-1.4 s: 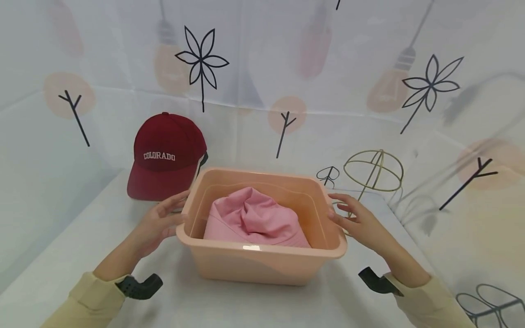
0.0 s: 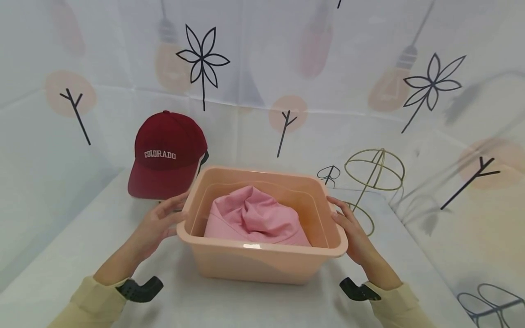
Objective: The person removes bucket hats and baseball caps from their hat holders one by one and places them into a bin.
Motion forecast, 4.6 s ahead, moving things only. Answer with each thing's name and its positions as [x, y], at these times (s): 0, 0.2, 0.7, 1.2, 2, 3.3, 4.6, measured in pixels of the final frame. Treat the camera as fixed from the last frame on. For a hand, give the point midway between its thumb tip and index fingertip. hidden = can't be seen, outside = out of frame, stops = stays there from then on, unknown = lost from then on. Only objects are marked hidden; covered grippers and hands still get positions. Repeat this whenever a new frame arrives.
left hand: [194, 201] [191, 201] [178, 200] [165, 192] [149, 168] [152, 147] [161, 140]

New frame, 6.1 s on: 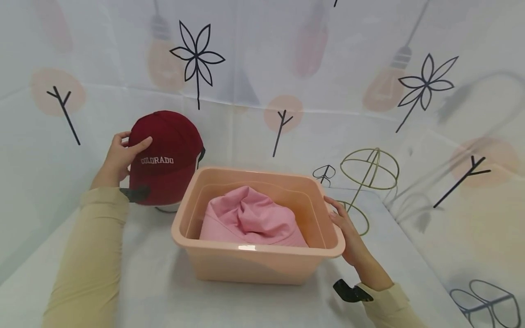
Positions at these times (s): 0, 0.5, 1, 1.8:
red Colorado baseball cap: [166, 156] [166, 157] [164, 155] [160, 137]
left hand: [146, 133] [139, 135] [136, 127] [125, 106]

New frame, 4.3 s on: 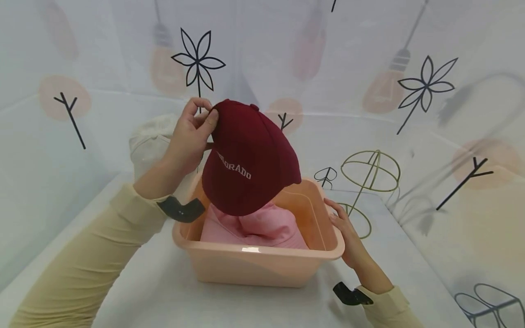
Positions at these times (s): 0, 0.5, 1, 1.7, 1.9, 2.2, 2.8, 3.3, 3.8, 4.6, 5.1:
red Colorado baseball cap: [249, 158] [261, 193] [268, 205] [276, 214] [283, 218] [285, 223] [280, 233] [280, 231] [267, 225] stops
left hand: [222, 110] [253, 145] [269, 158] [293, 180] [299, 202] [297, 223] [289, 236] [288, 233] [280, 205] [249, 187] [211, 176]

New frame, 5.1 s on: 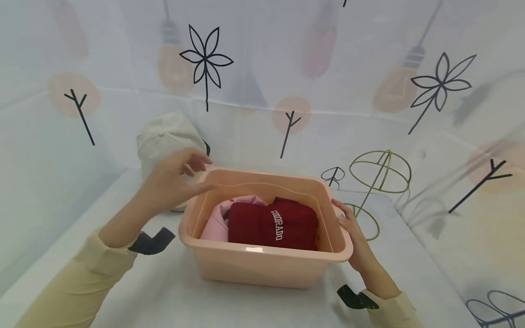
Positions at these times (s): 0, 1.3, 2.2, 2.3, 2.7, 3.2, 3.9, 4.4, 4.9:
white Colorado baseball cap: [168, 142] [168, 142] [170, 159] [169, 160] [171, 159] [170, 159] [167, 150] [161, 137] [160, 124]
left hand: [218, 175] [157, 159] [159, 149] [158, 150] [158, 148] [151, 145] [144, 133] [135, 117] [132, 105]

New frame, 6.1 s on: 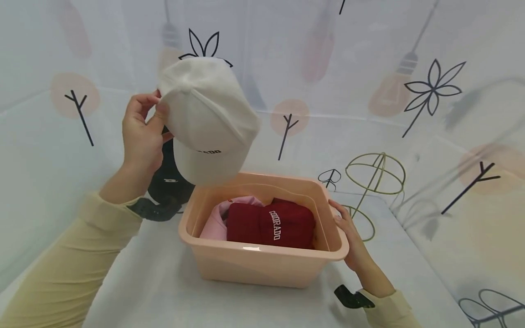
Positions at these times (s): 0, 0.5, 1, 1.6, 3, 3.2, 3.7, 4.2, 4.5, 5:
white Colorado baseball cap: [209, 119] [236, 140] [256, 171] [265, 202] [280, 217] [288, 218] [289, 228] [291, 229] [289, 230] [275, 225]
left hand: [171, 100] [205, 116] [239, 140] [260, 166] [292, 199] [297, 208] [309, 223] [308, 238] [302, 233] [281, 220]

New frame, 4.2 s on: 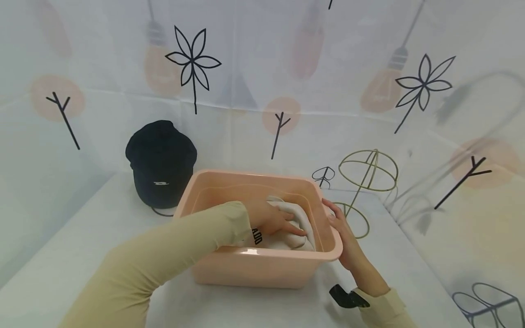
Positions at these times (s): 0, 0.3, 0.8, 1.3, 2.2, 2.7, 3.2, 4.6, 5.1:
white Colorado baseball cap: [284, 230] [283, 231] [267, 226] stops
left hand: [301, 238] [296, 233] [273, 221] [252, 196] [173, 175] [150, 173] [149, 162] [147, 158] [143, 155]

